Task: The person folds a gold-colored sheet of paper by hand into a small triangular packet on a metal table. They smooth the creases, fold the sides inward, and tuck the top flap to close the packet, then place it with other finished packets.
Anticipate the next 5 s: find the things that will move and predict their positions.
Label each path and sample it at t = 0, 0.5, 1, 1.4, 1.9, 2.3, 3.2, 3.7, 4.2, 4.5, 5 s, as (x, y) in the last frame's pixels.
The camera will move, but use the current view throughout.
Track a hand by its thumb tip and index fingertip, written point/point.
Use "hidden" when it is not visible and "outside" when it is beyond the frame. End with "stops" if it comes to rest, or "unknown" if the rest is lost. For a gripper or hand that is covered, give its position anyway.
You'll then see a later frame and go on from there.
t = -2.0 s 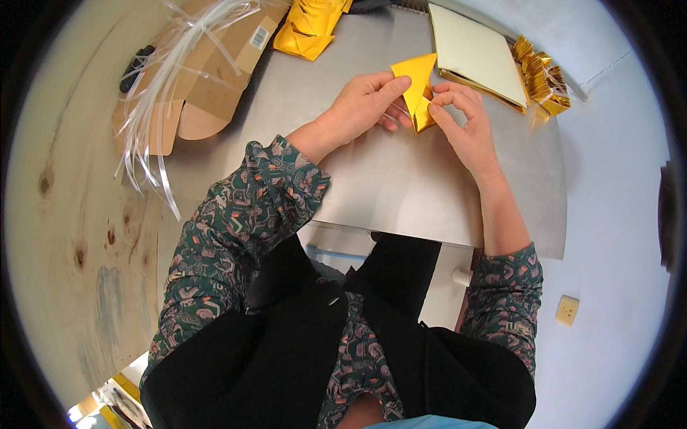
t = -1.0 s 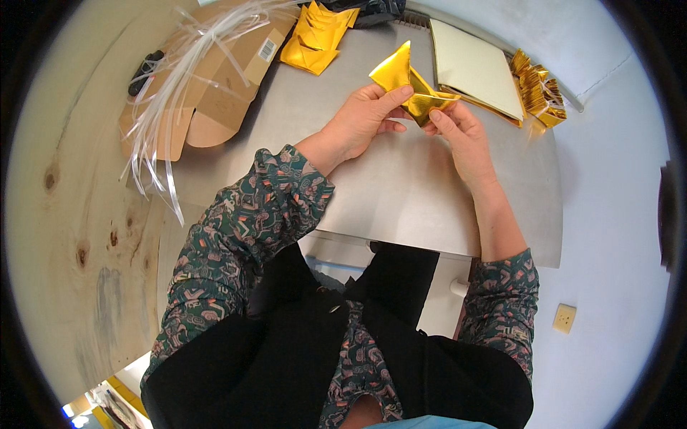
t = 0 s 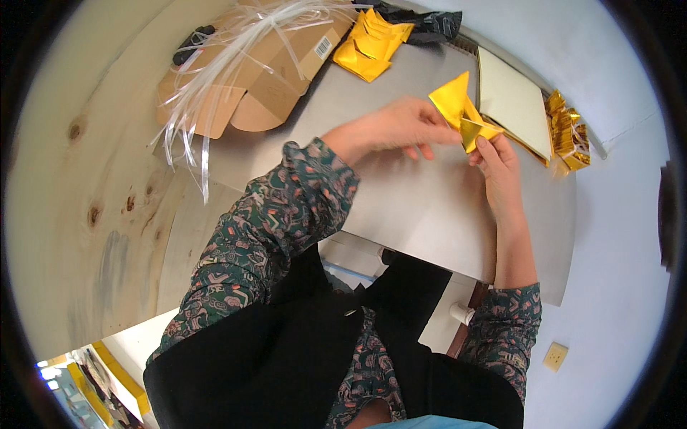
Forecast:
folded gold paper packet: (464, 114) (408, 77) (416, 82) (411, 84) (406, 83) (408, 86) (407, 88) (404, 89) (403, 89) (403, 90) (400, 74)
folded gold paper packet: (361, 64) (368, 65) (382, 80) (397, 94) (397, 97) (403, 99) (402, 103) (401, 104) (401, 104) (401, 105) (393, 88)
left hand: (450, 130)/(446, 129) (350, 61)/(345, 52) (373, 67)/(371, 68) (385, 65)/(386, 76) (384, 71)/(384, 79) (384, 76)/(385, 81) (381, 82)/(383, 83) (379, 83)/(381, 84) (377, 84)/(378, 82) (377, 83)/(378, 82) (372, 58)/(373, 58)
right hand: (478, 138)/(472, 137) (427, 89)/(420, 90) (436, 90)/(428, 92) (437, 92)/(429, 93) (435, 88)/(436, 97) (437, 86)/(436, 94) (435, 88)/(435, 96) (434, 90)/(434, 97) (432, 89)/(430, 95) (430, 91)/(429, 96) (427, 81)/(427, 88)

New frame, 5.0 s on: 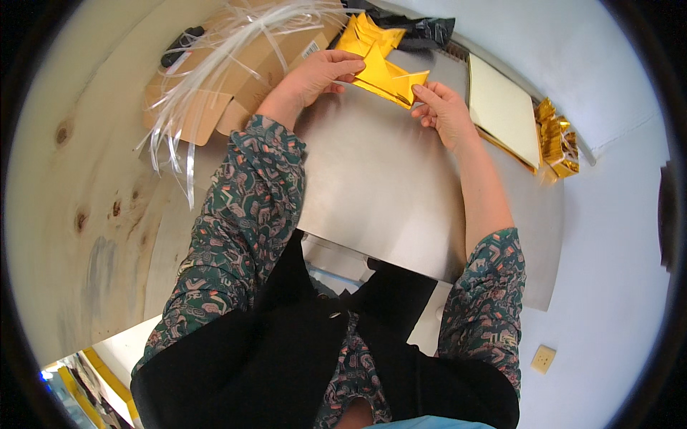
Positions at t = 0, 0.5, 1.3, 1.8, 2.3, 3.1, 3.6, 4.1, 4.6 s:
folded gold paper packet: (388, 77) (370, 49) (453, 66) (470, 104) (465, 107) (442, 96) (438, 130) (440, 149) (444, 146)
folded gold paper packet: (381, 91) (361, 63) (348, 71) stops
left hand: (361, 60)/(362, 60) (341, 39)/(338, 37) (438, 106)/(441, 94) (440, 115)/(444, 102) (438, 113)/(441, 104) (422, 92)/(416, 97) (430, 115)/(416, 122) (442, 133)/(424, 137) (443, 129)/(424, 143)
right hand: (415, 85)/(414, 91) (385, 58)/(384, 62) (454, 103)/(441, 96) (464, 109)/(459, 98) (460, 111)/(453, 100) (431, 125)/(425, 122) (464, 112)/(463, 109) (445, 123)/(446, 126) (450, 117)/(451, 125)

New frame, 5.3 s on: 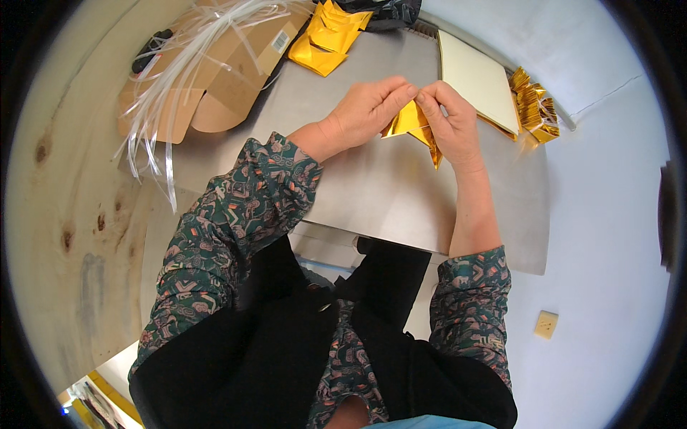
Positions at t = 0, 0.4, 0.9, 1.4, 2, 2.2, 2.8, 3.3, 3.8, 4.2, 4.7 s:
folded gold paper packet: (414, 123) (413, 126) (422, 119) (425, 120) (429, 113) (432, 113) (413, 116) (399, 79) (405, 77) (408, 79) (391, 89)
left hand: (411, 91)/(400, 109) (409, 94)/(399, 106) (416, 101)/(408, 123) (418, 106)/(406, 122) (415, 107)/(411, 121) (413, 108)/(413, 121) (404, 98)/(407, 105) (368, 55)/(376, 61) (378, 69)/(378, 67) (407, 101)/(391, 66) (394, 88)/(402, 92)
right hand: (419, 94)/(422, 101) (416, 93)/(417, 104) (426, 89)/(425, 99) (427, 90)/(425, 100) (433, 86)/(432, 94) (436, 85)/(434, 94) (425, 89)/(421, 93) (427, 92)/(422, 75) (420, 88)/(422, 89) (405, 98)/(415, 84) (424, 82)/(419, 79)

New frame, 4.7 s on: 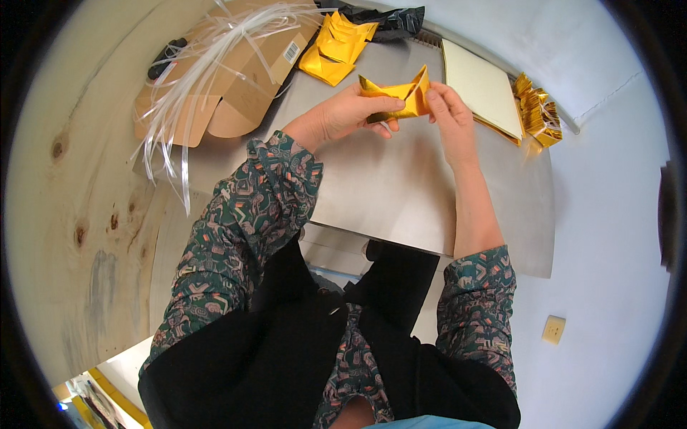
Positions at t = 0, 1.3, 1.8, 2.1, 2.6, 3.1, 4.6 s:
folded gold paper packet: (398, 98) (367, 80) (355, 78) (360, 77) (363, 76) (361, 81) (340, 63)
folded gold paper packet: (325, 68) (335, 71) (347, 88) (352, 90) (359, 92) (357, 94) (337, 72)
left hand: (402, 97)/(409, 100) (315, 62)/(305, 50) (327, 66)/(327, 70) (342, 66)/(336, 74) (338, 71)/(337, 72) (336, 74)/(334, 72) (322, 70)/(305, 63)
right hand: (430, 90)/(425, 87) (384, 81)/(383, 90) (372, 72)/(374, 78) (380, 71)/(386, 74) (386, 69)/(387, 74) (382, 74)/(386, 77) (350, 71)/(361, 67)

